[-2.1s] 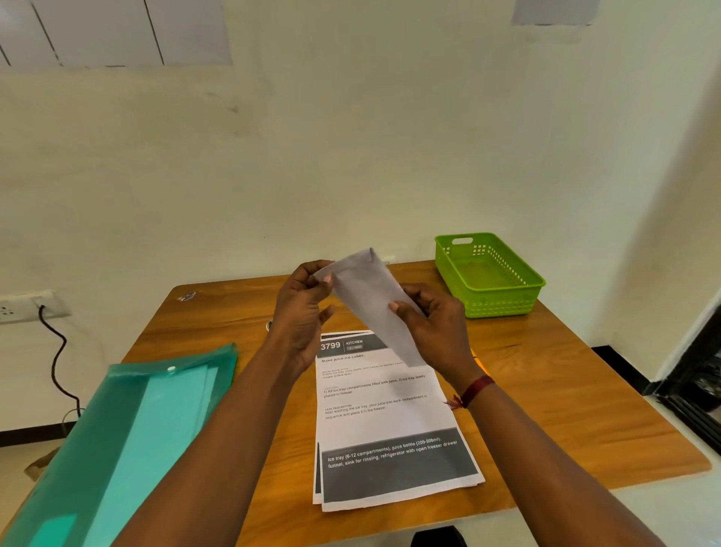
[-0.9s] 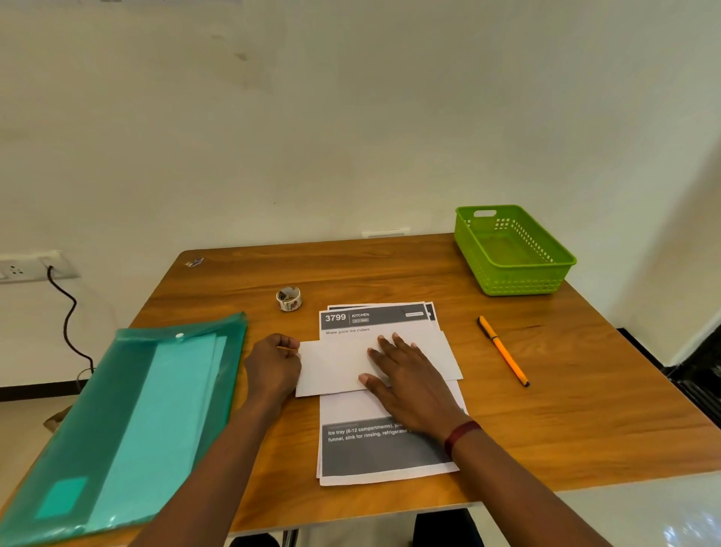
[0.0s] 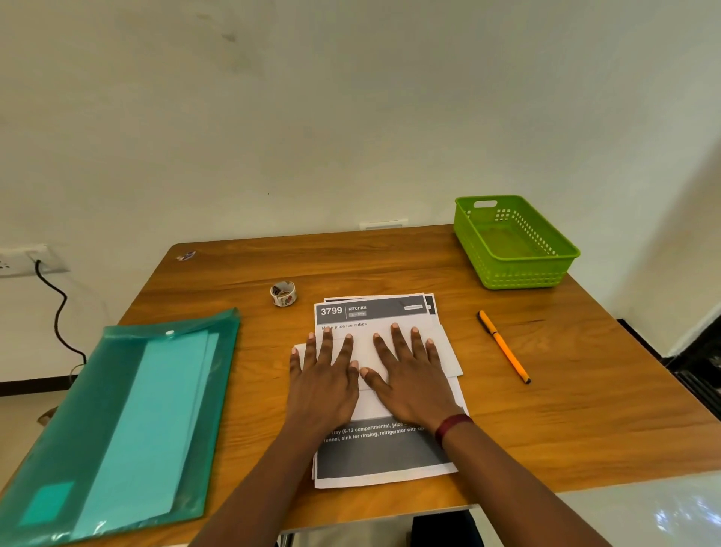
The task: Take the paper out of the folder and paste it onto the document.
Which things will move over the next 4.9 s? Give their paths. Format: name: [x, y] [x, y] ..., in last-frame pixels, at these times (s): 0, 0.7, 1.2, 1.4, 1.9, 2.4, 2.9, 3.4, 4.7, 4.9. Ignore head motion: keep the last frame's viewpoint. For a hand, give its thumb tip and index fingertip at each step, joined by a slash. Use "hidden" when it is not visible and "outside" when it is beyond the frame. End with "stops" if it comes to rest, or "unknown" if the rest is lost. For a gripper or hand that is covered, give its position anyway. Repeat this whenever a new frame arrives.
small tape roll: [283, 293] [283, 293] [283, 293] [283, 293] [283, 293] [283, 289] [323, 297] [334, 330] [336, 337] [338, 337]
small pink sticker: hidden hidden hidden hidden hidden hidden [331, 306] [337, 337] [349, 338] [351, 331]
left hand: [353, 363]/[346, 331] [358, 363]/[348, 332] [358, 364]/[347, 333] [359, 361]/[346, 330] [328, 324]/[313, 299] [284, 300]/[279, 284] [331, 305]/[328, 303] [340, 342]/[339, 336] [347, 362]/[340, 345] [341, 356]/[342, 345]
right hand: [367, 366]/[380, 329] [386, 363]/[404, 325] [386, 363]/[405, 326] [387, 362]/[406, 325] [349, 337]/[360, 306] [338, 349]/[343, 334] [353, 334]/[354, 323] [354, 339]/[356, 328] [354, 336]/[351, 328] [360, 331]/[353, 324]

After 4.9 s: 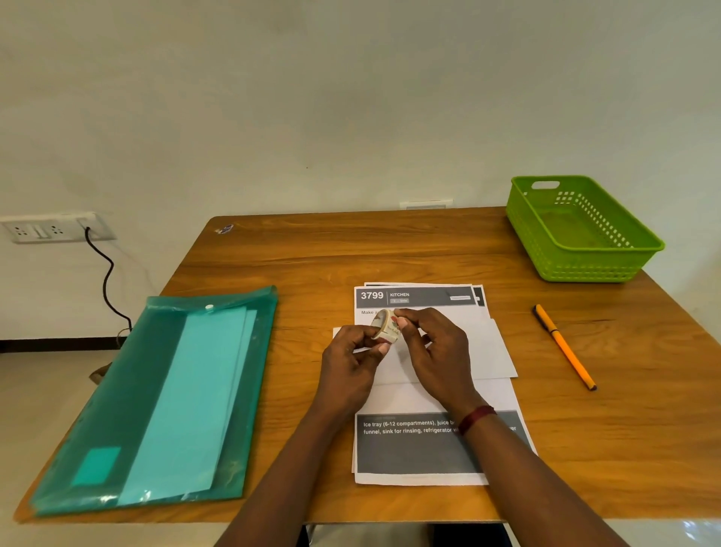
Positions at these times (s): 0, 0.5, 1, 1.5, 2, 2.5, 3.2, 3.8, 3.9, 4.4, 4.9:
small pink sticker: [395, 319] [383, 331] [388, 329] stops
right hand: [406, 320]/[397, 311] [395, 333]/[394, 316] [398, 331]/[400, 324] [397, 329]/[403, 327] [399, 330]/[398, 329] [393, 328]/[398, 325] [393, 328]/[397, 330] [392, 329]/[399, 325] [391, 329]/[398, 325] [397, 331]/[397, 328] [395, 330]/[398, 318]

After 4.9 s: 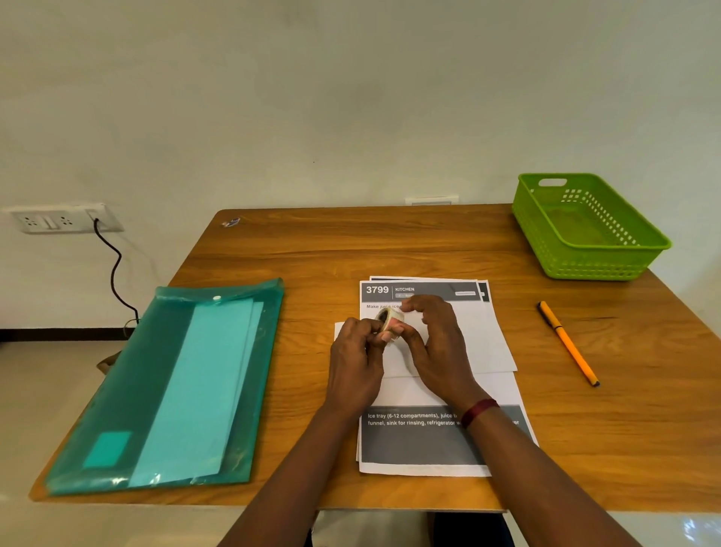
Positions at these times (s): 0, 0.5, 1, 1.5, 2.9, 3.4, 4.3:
small tape roll: [390, 321] [386, 320] [385, 325] [387, 328] [381, 313] [323, 277] [320, 274]
small pink sticker: [394, 325] [395, 325] [394, 327] [395, 327] [410, 315] [407, 317] [413, 316]
left hand: [384, 332]/[383, 330] [385, 332]/[382, 319] [378, 331]/[379, 328] [375, 325]/[382, 333] [364, 311]/[371, 322] [315, 280]/[315, 276] [355, 295]/[352, 277]
right hand: [400, 323]/[403, 311] [404, 320]/[406, 316] [404, 323]/[407, 322] [404, 324]/[409, 322] [419, 312]/[422, 307] [415, 315]/[417, 306] [426, 309]/[419, 307]

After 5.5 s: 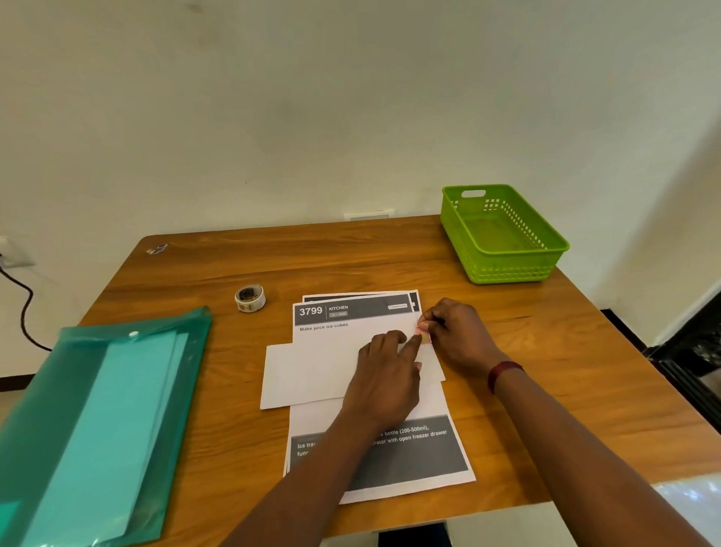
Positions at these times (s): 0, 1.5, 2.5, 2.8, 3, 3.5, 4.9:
white envelope: [350, 367] [350, 367] [351, 364] [352, 370] [345, 364] [364, 300] [503, 230]
small pink sticker: [422, 335] [421, 337] [409, 330] [395, 317] [390, 314] [364, 234] hidden
left hand: [417, 361]/[415, 333] [402, 357]/[412, 342] [310, 356]/[286, 343] [316, 351]/[298, 368] [309, 340]/[301, 359] [328, 292]/[338, 312] [503, 247]/[477, 228]
right hand: [426, 321]/[420, 323] [451, 342]/[440, 339] [320, 395]/[325, 387] [320, 391]/[325, 385] [336, 378]/[338, 366] [388, 342]/[383, 343] [543, 232]/[546, 246]

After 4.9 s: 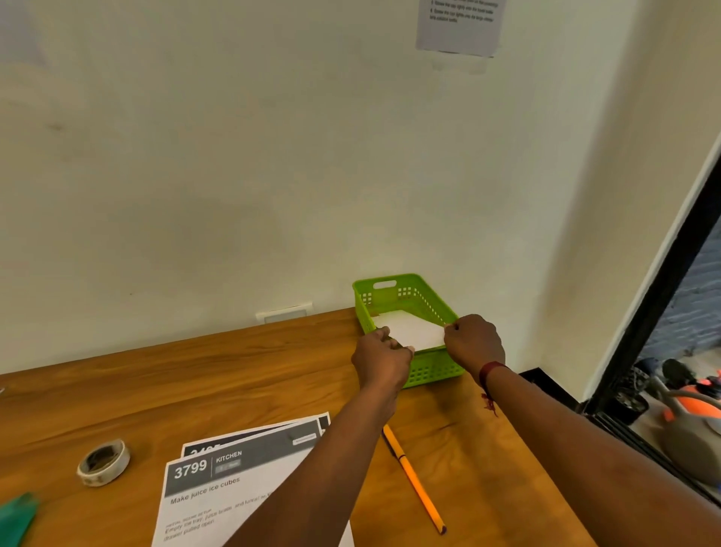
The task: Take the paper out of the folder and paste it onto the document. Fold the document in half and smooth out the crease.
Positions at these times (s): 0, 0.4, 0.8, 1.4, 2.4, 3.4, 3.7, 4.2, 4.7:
white envelope: [410, 330] [409, 335] [403, 348] stops
printed sheet headed 3799: [248, 524] [248, 524] [248, 524] [248, 524] outside outside outside outside outside
left hand: [411, 351]/[385, 331] [389, 351]/[386, 327] [376, 364]/[376, 332] [210, 506]/[210, 442] outside/[200, 435] outside/[202, 450] [184, 538]/[208, 500] outside/[201, 493] outside/[214, 498]
right hand: [450, 327]/[456, 342] [444, 316]/[457, 343] [398, 349]/[407, 332] [280, 496]/[302, 429] [295, 498]/[284, 419] [290, 501]/[294, 454] [293, 518]/[286, 493] [262, 533]/[267, 490] outside/[246, 497]

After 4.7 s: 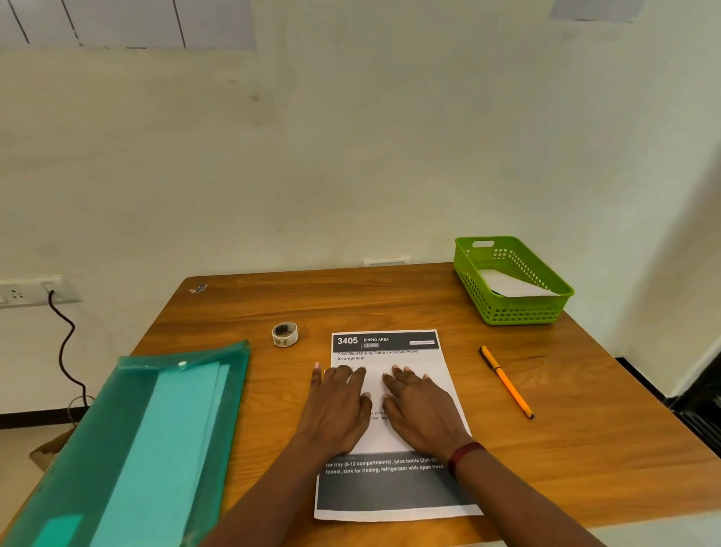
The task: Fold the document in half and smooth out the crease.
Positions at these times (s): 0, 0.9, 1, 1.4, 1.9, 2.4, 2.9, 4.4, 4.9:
printed sheet headed 3799: [385, 426] [386, 428] [385, 427] [384, 426] [387, 425] [387, 424] [382, 409] [377, 422] [380, 421]
left hand: [368, 389]/[363, 363] [360, 392]/[349, 361] [360, 391]/[350, 362] [363, 398]/[359, 354] [364, 403]/[361, 348] [364, 403]/[356, 355] [348, 376]/[348, 364] [368, 407]/[366, 379] [366, 405]/[345, 372]
right hand: [387, 392]/[384, 368] [398, 394]/[413, 361] [399, 393]/[412, 361] [394, 397]/[406, 357] [394, 400]/[398, 358] [393, 399]/[401, 351] [414, 371]/[412, 358] [373, 427]/[372, 383] [391, 419]/[399, 374]

